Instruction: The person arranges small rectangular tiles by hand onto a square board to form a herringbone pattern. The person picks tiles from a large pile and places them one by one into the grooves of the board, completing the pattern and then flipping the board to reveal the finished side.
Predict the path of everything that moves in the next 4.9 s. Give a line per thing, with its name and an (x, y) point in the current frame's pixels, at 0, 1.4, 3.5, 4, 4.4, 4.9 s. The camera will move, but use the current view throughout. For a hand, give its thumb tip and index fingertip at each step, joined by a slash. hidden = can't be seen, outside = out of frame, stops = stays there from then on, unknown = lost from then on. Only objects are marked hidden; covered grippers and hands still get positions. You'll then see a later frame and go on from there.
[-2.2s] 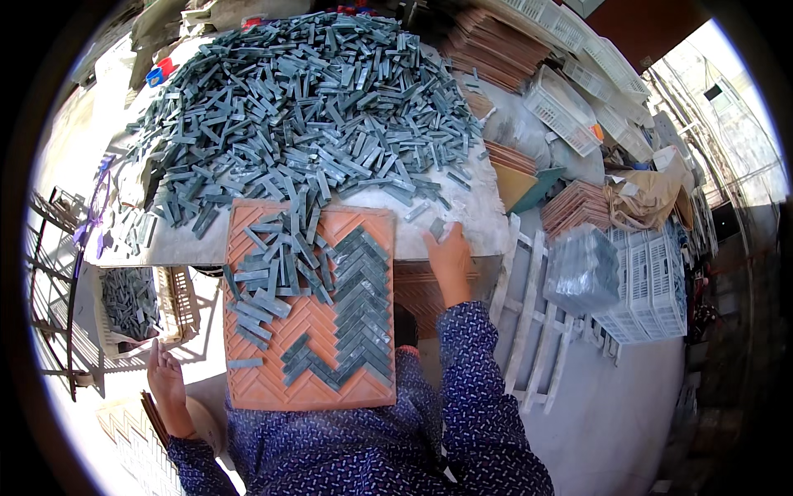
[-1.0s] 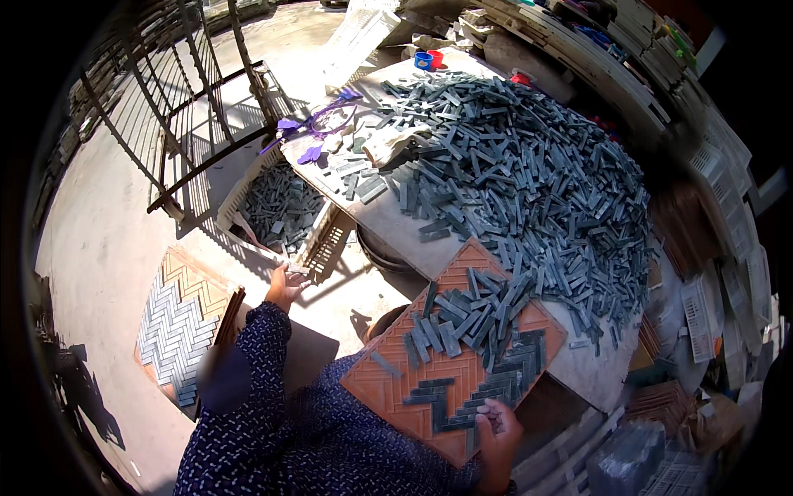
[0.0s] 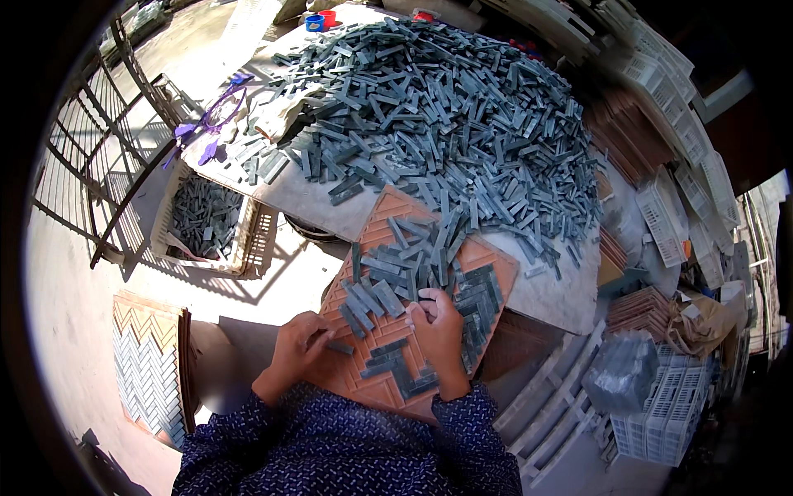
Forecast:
gray-green rectangular tile: (388, 298) (388, 298) (396, 340) (402, 337) hidden hidden
left hand: (329, 335)/(328, 329) (377, 336)/(380, 329) (380, 331)/(387, 324) (366, 344)/(375, 331) (370, 347)/(378, 335) (371, 348)/(381, 334)
right hand: (413, 304)/(419, 295) (407, 339)/(413, 326) (408, 352)/(411, 338) (416, 330)/(414, 326) (401, 330)/(398, 324) (417, 304)/(427, 290)

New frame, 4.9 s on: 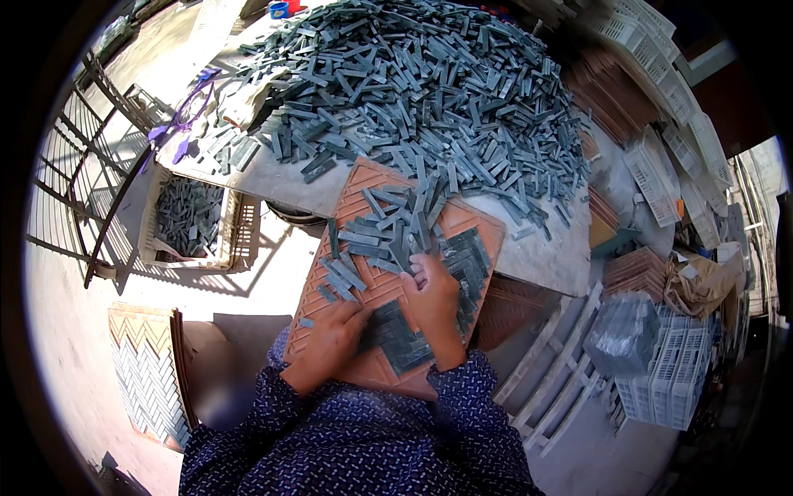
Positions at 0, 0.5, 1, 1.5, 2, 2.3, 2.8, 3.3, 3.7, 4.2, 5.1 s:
gray-green rectangular tile: hidden hidden hidden hidden hidden (421, 273) (415, 291) (417, 296) (410, 301) hidden hidden
left hand: (360, 326)/(369, 311) (360, 314)/(366, 300) (360, 313)/(369, 301) (365, 311)/(370, 302) (389, 325)/(401, 310) (404, 354)/(421, 330) (385, 343)/(401, 320) (399, 287)/(415, 271) (393, 285)/(401, 266) (395, 281)/(404, 265) (393, 278)/(398, 265)
right hand: (403, 277)/(411, 261) (398, 301)/(395, 290) (398, 277)/(406, 268) (415, 320)/(420, 315) (421, 297)/(429, 291) (427, 290)/(436, 281) (425, 325)/(427, 317) (422, 305)/(427, 294) (412, 315)/(418, 301) (410, 302)/(413, 294) (420, 287)/(420, 263)

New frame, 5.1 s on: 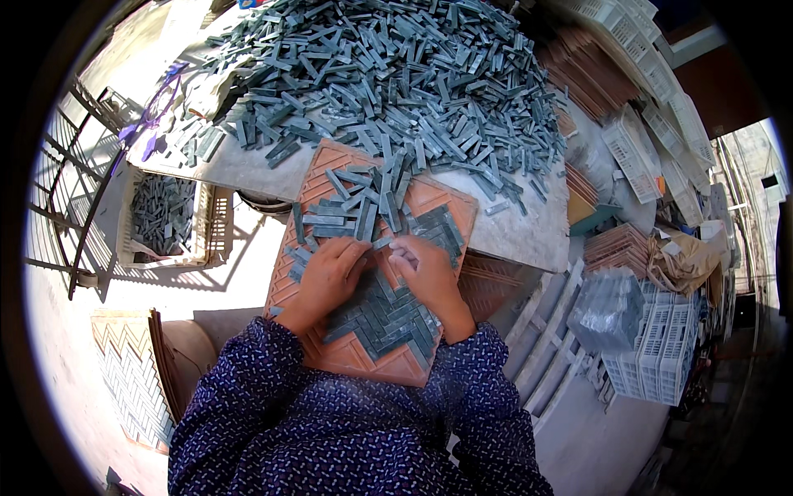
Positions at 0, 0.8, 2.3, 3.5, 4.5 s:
gray-green rectangular tile: hidden hidden (395, 250) (389, 267) hidden
left hand: (363, 260)/(367, 246) (388, 337)/(397, 295) (358, 317)/(365, 282) (352, 278)/(350, 266) (358, 287)/(363, 275)
right hand: (391, 268)/(391, 243) (413, 277)/(410, 269) (399, 257)/(408, 236) (390, 277)/(398, 265) (397, 268)/(409, 254)

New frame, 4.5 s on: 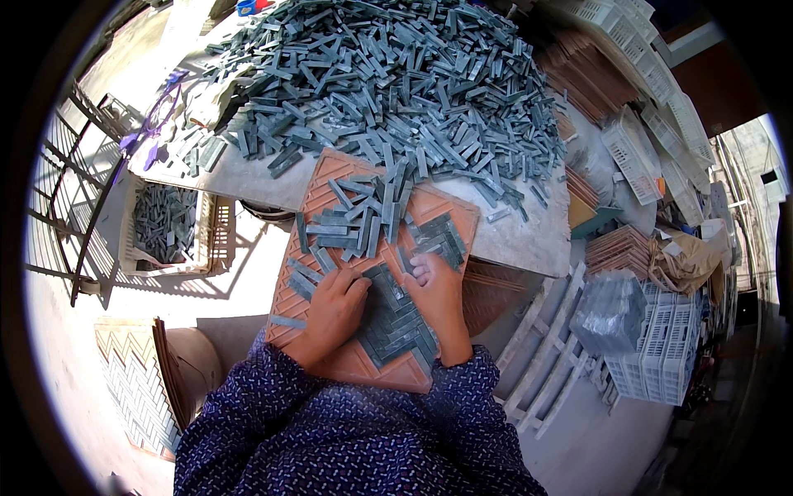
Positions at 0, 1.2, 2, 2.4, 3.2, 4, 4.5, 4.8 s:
left hand: (362, 295)/(367, 283) (390, 300)/(399, 289) (390, 300)/(396, 296) (391, 300)/(398, 296) (406, 303)/(408, 297) (361, 239)/(371, 230) (355, 218)/(366, 211) (360, 223)/(374, 191)
right hand: (399, 275)/(411, 262) (418, 275)/(422, 270) (411, 257)/(412, 253) (412, 246)/(417, 246) (404, 265)/(409, 253) (407, 268)/(414, 257) (399, 246)/(401, 236) (388, 232)/(393, 218)

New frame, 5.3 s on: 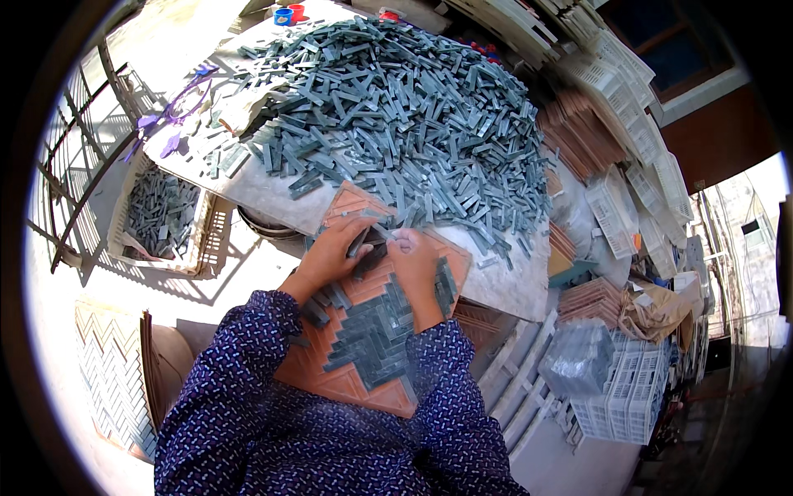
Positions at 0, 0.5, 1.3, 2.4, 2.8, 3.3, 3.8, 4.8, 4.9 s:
gray-green rectangular tile: (385, 233) (379, 288) (359, 298) hidden hidden hidden hidden hidden hidden
left hand: (368, 253)/(375, 220) (362, 264)/(378, 229) (338, 312)/(346, 298) (347, 310)/(353, 297) (346, 303)/(353, 291) (341, 292)/(349, 287) (362, 298)/(361, 277) (341, 282)/(342, 265) (343, 283)/(344, 265)
right hand: (390, 240)/(394, 233) (393, 282)/(392, 281) (368, 296)/(371, 290) (396, 289)/(391, 272) (378, 284)/(379, 276) (357, 273)/(371, 266) (394, 279)/(392, 273) (387, 273)/(385, 267) (388, 274)/(386, 269)

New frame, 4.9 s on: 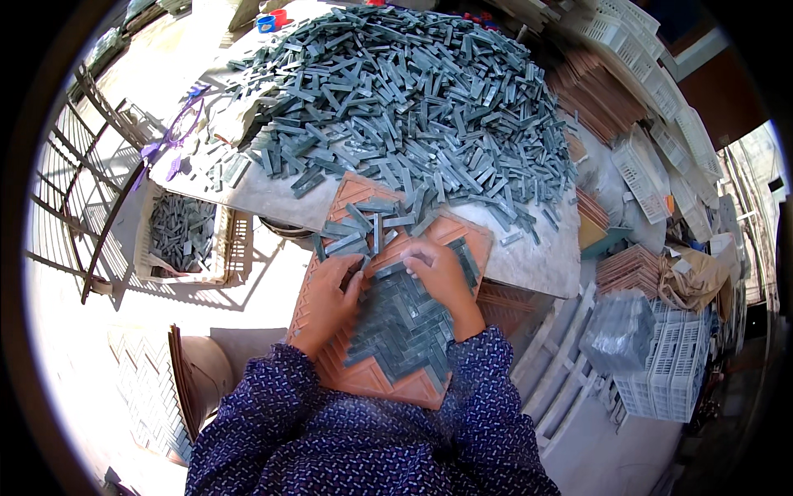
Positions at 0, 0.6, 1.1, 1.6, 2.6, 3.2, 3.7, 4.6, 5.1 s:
gray-green rectangular tile: (364, 264) (307, 258) hidden hidden hidden hidden hidden hidden hidden
gray-green rectangular tile: hidden hidden hidden hidden (395, 247) (410, 264) hidden hidden hidden
left hand: (358, 275)/(356, 257) (292, 272)/(293, 263) (355, 281)/(347, 268) (367, 268)/(368, 256) (382, 249)/(392, 239) (399, 253)/(410, 249) (411, 275)/(414, 246) (420, 332)/(424, 285) (389, 379)/(401, 334)
right hand: (404, 260)/(402, 255) (439, 298)/(431, 293) (426, 333)/(425, 326) (445, 346)/(445, 338) (447, 346)/(447, 338) (448, 346)/(449, 339) (446, 347)/(446, 340) (463, 349)/(463, 342) (437, 367)/(441, 362)

